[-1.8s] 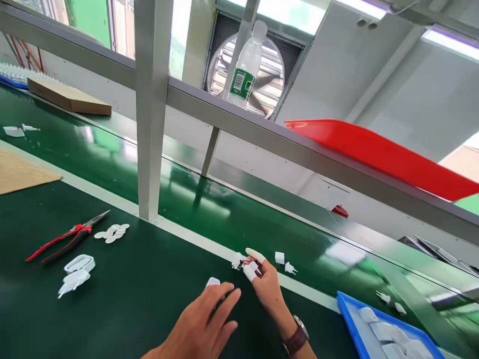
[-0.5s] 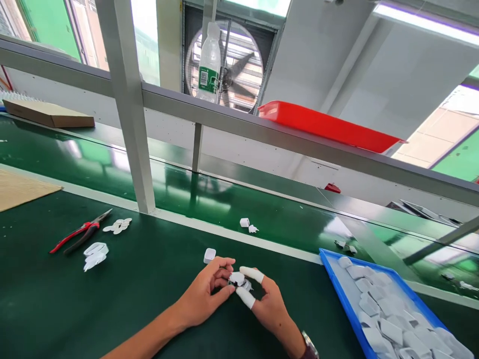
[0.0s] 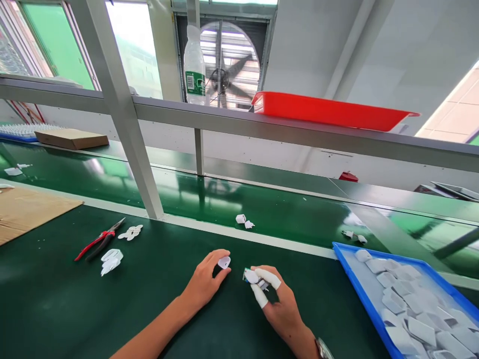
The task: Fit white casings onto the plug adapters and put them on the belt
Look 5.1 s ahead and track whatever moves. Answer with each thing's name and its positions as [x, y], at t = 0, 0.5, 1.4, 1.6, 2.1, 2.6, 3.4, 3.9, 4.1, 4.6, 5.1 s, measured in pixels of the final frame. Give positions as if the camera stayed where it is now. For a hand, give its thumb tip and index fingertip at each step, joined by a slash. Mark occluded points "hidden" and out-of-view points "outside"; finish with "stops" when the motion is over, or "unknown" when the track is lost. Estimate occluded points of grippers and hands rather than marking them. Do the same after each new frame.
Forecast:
white plug adapter: [254, 278] [251, 283] [246, 281] [246, 281] [248, 283] [249, 278] [247, 280] [252, 286] [245, 284] [241, 275] [236, 265]
white plastic casing: [224, 262] [236, 278] [238, 283] [238, 283] [239, 283] [238, 282] [237, 284] [238, 285] [234, 285] [234, 284] [224, 255]
left hand: [225, 265]/[230, 254] [235, 281]/[242, 269] [233, 285]/[244, 273] [234, 286]/[245, 274] [237, 288]/[246, 272] [237, 286]/[244, 277] [238, 290]/[242, 281] [238, 290]/[240, 281] [235, 292]/[239, 282] [234, 288]/[238, 278] [224, 261]/[229, 247]
right hand: [259, 284]/[254, 272] [257, 294]/[252, 281] [256, 300]/[245, 285] [256, 299]/[245, 283] [251, 294]/[243, 275] [250, 294]/[241, 277] [249, 296]/[244, 277] [247, 296]/[243, 277] [245, 297]/[239, 278] [246, 296]/[237, 276] [257, 281]/[255, 262]

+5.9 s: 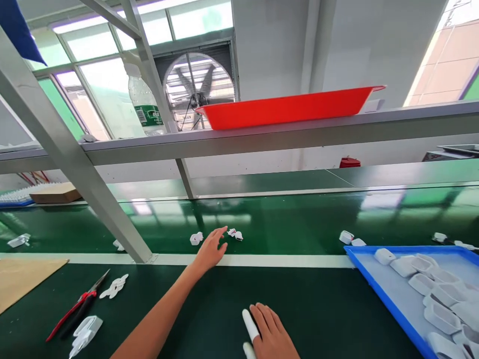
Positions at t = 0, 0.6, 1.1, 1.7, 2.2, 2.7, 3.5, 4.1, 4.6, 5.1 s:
white plug adapter: [235, 234] [222, 266] [233, 319] [253, 346] [253, 346] [259, 327] [247, 337] [248, 345] [259, 324] [252, 339]
white plastic casing: hidden hidden hidden [354, 318] [214, 311] [221, 311] [206, 309] [206, 309] [206, 309] [225, 316]
left hand: [222, 244]/[227, 227] [223, 267]/[217, 248] [239, 322]/[238, 297] [225, 317]/[231, 293] [216, 317]/[223, 292] [224, 321]/[227, 303] [239, 351]/[242, 324] outside/[246, 337] [215, 311]/[210, 282] [225, 328]/[229, 301]
right hand: [249, 335]/[241, 326] [248, 348]/[250, 326] [398, 339]/[368, 317] [362, 313]/[347, 285] [246, 349]/[252, 320] [258, 330]/[257, 300] [256, 343]/[247, 318] [247, 358]/[242, 335] [261, 334]/[256, 310] [256, 348]/[249, 328]

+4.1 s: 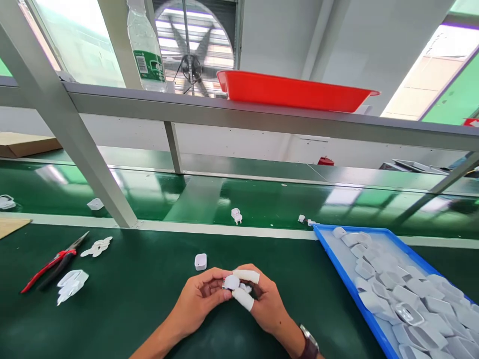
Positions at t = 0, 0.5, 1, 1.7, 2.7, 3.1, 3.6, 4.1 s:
white plug adapter: [237, 284] [245, 271] [241, 279] [237, 281] [238, 281] [246, 283] [242, 283] [231, 280]
white plastic casing: [201, 261] [201, 261] [218, 266] [224, 276] [229, 278] [232, 280] [231, 279] [225, 278]
left hand: [233, 292]/[235, 279] [205, 266]/[201, 244] [217, 275]/[221, 256] [220, 276]/[229, 268] [227, 282]/[233, 271] [227, 282]/[234, 276] [228, 278]/[235, 278] [228, 276]/[236, 274]
right hand: [236, 291]/[233, 277] [246, 278]/[245, 261] [242, 286]/[240, 271] [243, 293]/[237, 279] [236, 294]/[230, 276] [239, 292]/[237, 275] [239, 294]/[234, 278] [240, 289]/[231, 277]

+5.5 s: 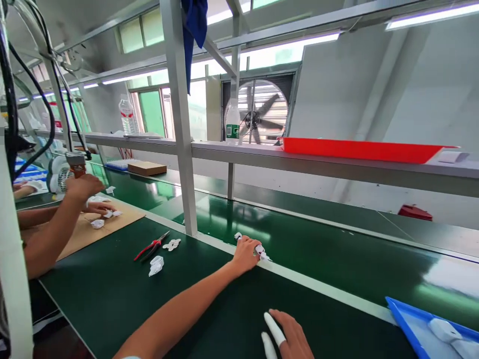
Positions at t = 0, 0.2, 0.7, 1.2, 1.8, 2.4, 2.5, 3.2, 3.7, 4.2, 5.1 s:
white plug adapter: [264, 255] [262, 241] [226, 225] stops
white plastic casing: [259, 250] [256, 239] [223, 225] stops
white plug adapter: [239, 236] [239, 236] [229, 234] [263, 296] [275, 322] [275, 322] [276, 316] [269, 316] [270, 321] [272, 317] [282, 314]
white plastic casing: hidden hidden hidden hidden [335, 334] [247, 288] [246, 288] [246, 285] [246, 285] [246, 285] [256, 297]
left hand: [261, 255]/[261, 248] [259, 242]/[255, 237] [233, 232]/[230, 233] [268, 303]/[266, 295] [271, 301]/[273, 288] [247, 298]/[255, 279] [254, 308]/[262, 283] [263, 317]/[270, 305] [265, 323]/[274, 314] [270, 316]/[268, 298] [257, 306]/[262, 288]

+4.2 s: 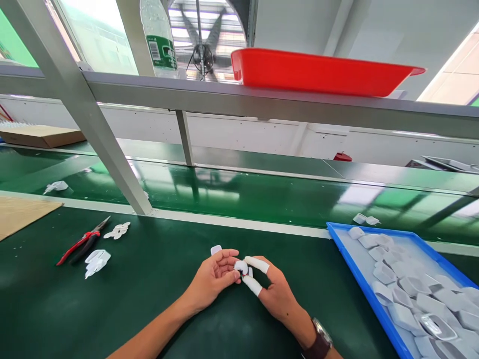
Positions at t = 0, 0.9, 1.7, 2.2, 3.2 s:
white plug adapter: [243, 268] [252, 264] [245, 269] [243, 271] [248, 279]
white plastic casing: [216, 250] [227, 259] [232, 266] [232, 269] [236, 272]
left hand: [241, 273]/[239, 256] [228, 266]/[232, 249] [234, 276]/[239, 257] [232, 279]/[238, 259] [238, 282]/[242, 264]
right hand: [248, 278]/[244, 261] [257, 270]/[254, 255] [257, 278]/[249, 265] [256, 281]/[248, 267] [251, 285]/[242, 271]

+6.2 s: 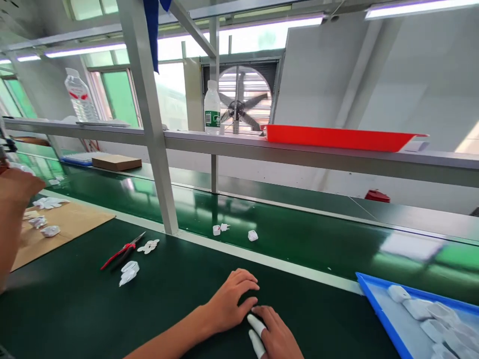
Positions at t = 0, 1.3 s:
left hand: [253, 300]/[260, 292] [262, 344]/[270, 307]

